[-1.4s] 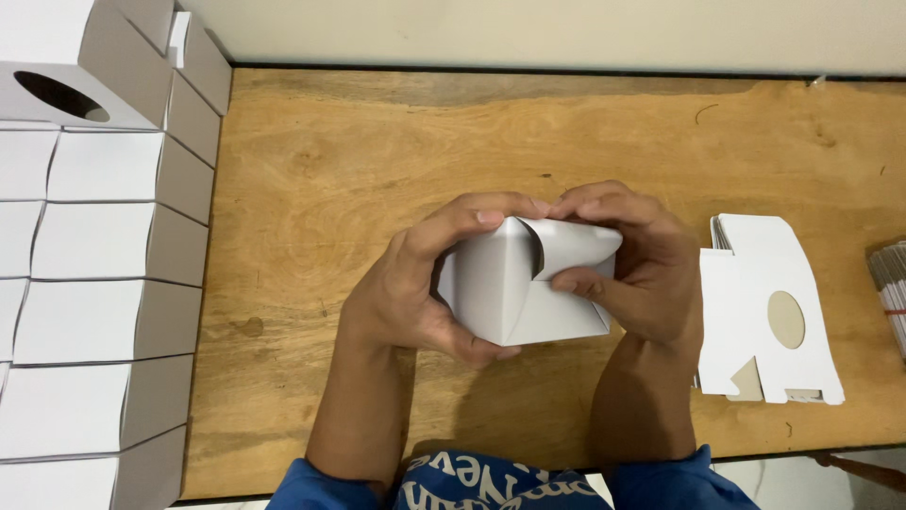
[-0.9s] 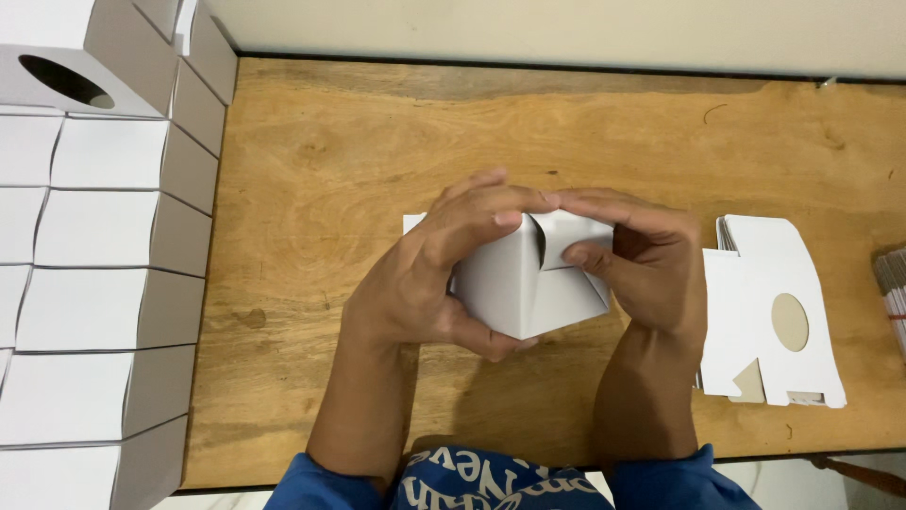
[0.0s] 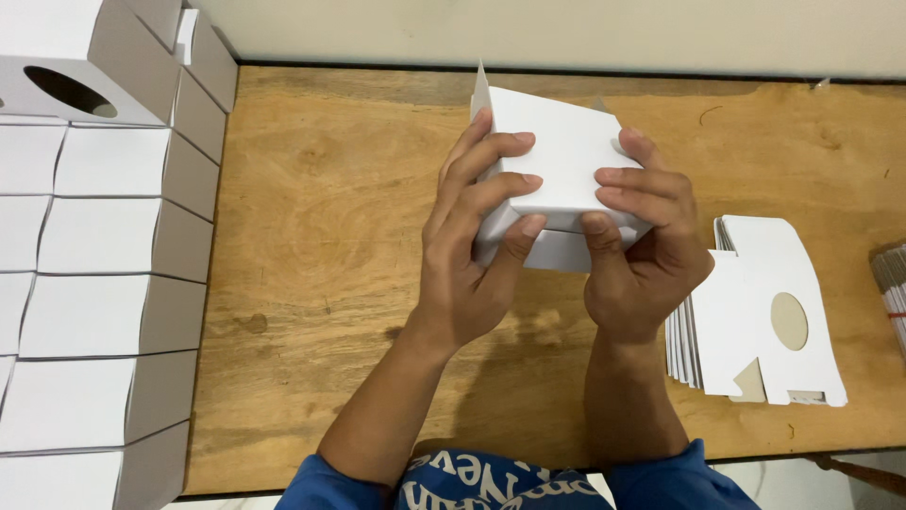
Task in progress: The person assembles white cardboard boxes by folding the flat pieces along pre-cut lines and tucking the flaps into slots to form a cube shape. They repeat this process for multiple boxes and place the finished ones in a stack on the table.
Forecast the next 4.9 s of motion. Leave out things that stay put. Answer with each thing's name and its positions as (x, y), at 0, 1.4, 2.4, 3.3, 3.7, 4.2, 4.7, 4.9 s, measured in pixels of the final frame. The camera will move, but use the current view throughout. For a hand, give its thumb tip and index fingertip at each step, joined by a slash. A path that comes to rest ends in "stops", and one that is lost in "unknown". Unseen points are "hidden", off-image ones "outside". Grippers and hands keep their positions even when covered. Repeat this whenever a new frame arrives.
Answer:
white cardboard box with oval window: (552, 177) (533, 199) (509, 248) (534, 292) (520, 275) (513, 259) (511, 262) (517, 267)
left hand: (535, 218)/(534, 186) (524, 291)/(483, 166) (509, 303)/(496, 317) (507, 338)/(510, 313) (507, 324)/(507, 309) (495, 289)/(475, 282) (510, 317)/(498, 280) (520, 332)/(501, 274)
right hand: (596, 213)/(606, 197) (531, 289)/(562, 182) (527, 284)/(534, 287) (568, 270)/(548, 256) (520, 313)/(533, 298) (499, 301)/(509, 299) (499, 298)/(505, 274) (491, 303)/(499, 268)

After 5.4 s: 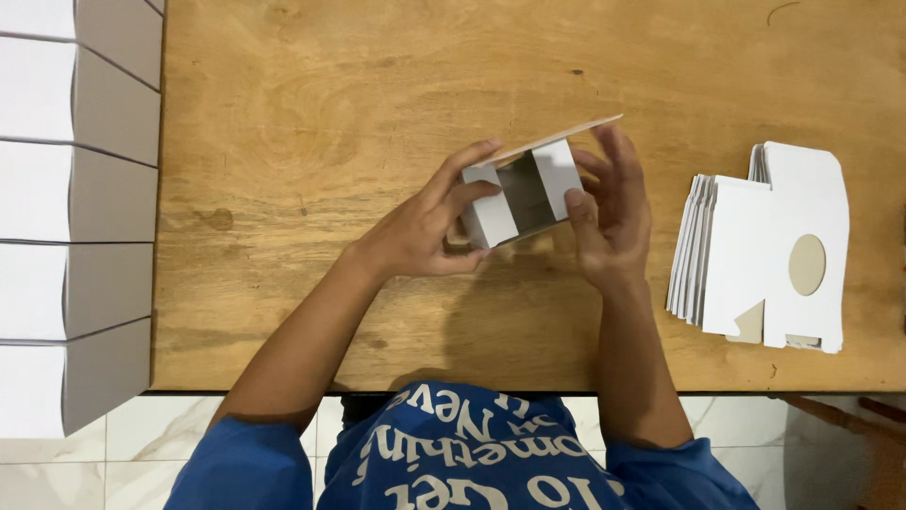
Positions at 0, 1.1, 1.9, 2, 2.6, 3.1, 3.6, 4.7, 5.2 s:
white cardboard box with oval window: (521, 194) (514, 197) (518, 190) (519, 190) (514, 193) (520, 173) (468, 170) outside outside
left hand: (493, 253)/(503, 192) (467, 241)/(504, 185) (502, 241)/(490, 155) (502, 246)/(493, 157) (503, 245)/(524, 210) (508, 256)/(518, 236) (442, 209)/(463, 206) outside outside
right hand: (568, 191)/(614, 130) (521, 255)/(546, 201) (551, 223)/(542, 185) (542, 221)/(535, 200) (518, 247)/(501, 221) (584, 177)/(546, 168) (467, 234)/(510, 163) outside outside

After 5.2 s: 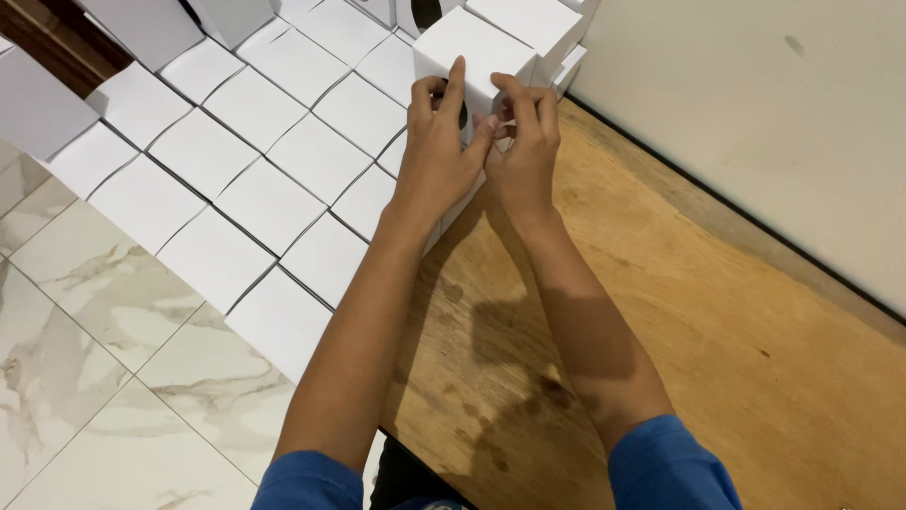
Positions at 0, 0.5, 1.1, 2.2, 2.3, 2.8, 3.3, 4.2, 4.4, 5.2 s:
white cardboard box with oval window: (473, 68) (465, 63) (437, 63) (448, 64) (448, 64) hidden hidden hidden hidden hidden
white cardboard box blank with oval window: outside outside outside outside outside outside outside (785, 464) (712, 409) (668, 392)
left hand: (490, 120)/(460, 61) (489, 123)/(455, 66) (460, 123)/(425, 71) (650, 298)/(648, 281) (728, 380)/(725, 360) outside outside (781, 448)/(795, 433) (703, 361)/(741, 361) (666, 394)/(665, 312)
right hand: (484, 112)/(493, 78) (474, 108)/(476, 83) (451, 107)/(445, 83) (613, 284)/(617, 267) (691, 358)/(690, 342) outside outside (798, 506)/(871, 454) (737, 443)/(799, 400) (693, 416)/(794, 389)

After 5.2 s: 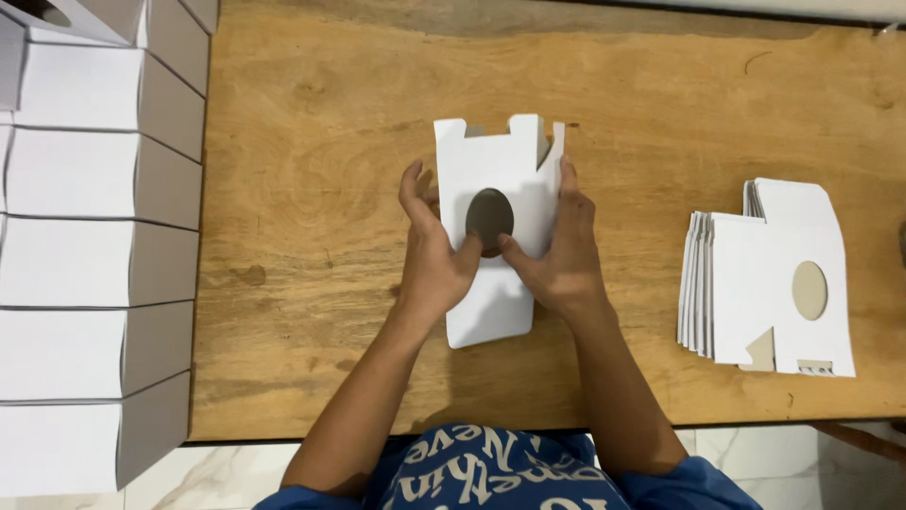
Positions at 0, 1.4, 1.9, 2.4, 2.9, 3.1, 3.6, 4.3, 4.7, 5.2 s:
white cardboard box blank with oval window: (493, 227) (509, 242) (509, 240) (509, 241) (506, 242) (506, 244) (506, 244) (505, 244) (514, 239) (546, 244)
left hand: (468, 238)/(415, 163) (555, 265)/(549, 204) (551, 269)/(549, 203) (546, 273)/(547, 202) (461, 210)/(466, 203) (458, 227)/(465, 202) (444, 280)/(467, 192) (469, 286)/(464, 183) (497, 260)/(461, 177) (552, 237)/(505, 147)
right hand: (505, 240)/(570, 154) (559, 208)/(558, 202) (561, 196)/(555, 195) (564, 267)/(562, 239) (562, 272)/(559, 241) (562, 272)/(559, 241) (563, 271)/(559, 243) (551, 277)/(557, 212) (548, 261)/(560, 201) (599, 222)/(600, 186)

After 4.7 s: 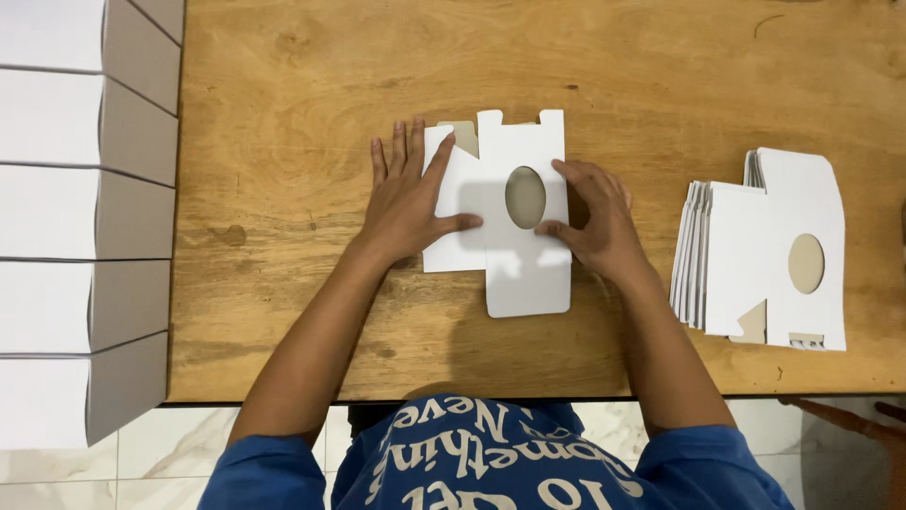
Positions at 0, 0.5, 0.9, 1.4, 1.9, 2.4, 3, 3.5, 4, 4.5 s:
white cardboard box blank with oval window: (504, 204) (538, 207) (625, 158) (619, 148) (585, 152) (620, 99) (644, 51) (673, 56) (682, 87) (620, 111)
left hand: (485, 223)/(450, 135) (541, 195)/(495, 97) (633, 146)/(612, 35) (597, 40)/(557, 48) (573, 50)/(550, 70) (611, 132)/(588, 139) (606, 89)/(562, 111) (577, 75)/(601, 28) (568, 63)/(573, 30) (559, 37)/(571, 32)
right hand: (538, 226)/(553, 163) (592, 184)/(594, 147) (689, 150)/(781, 4) (720, 135)/(854, 49) (601, 162)/(618, 102) (644, 127)/(629, 159) (635, 119)/(641, 120) (637, 132)/(664, 115) (812, 119)/(808, 101) (636, 224)/(632, 100)

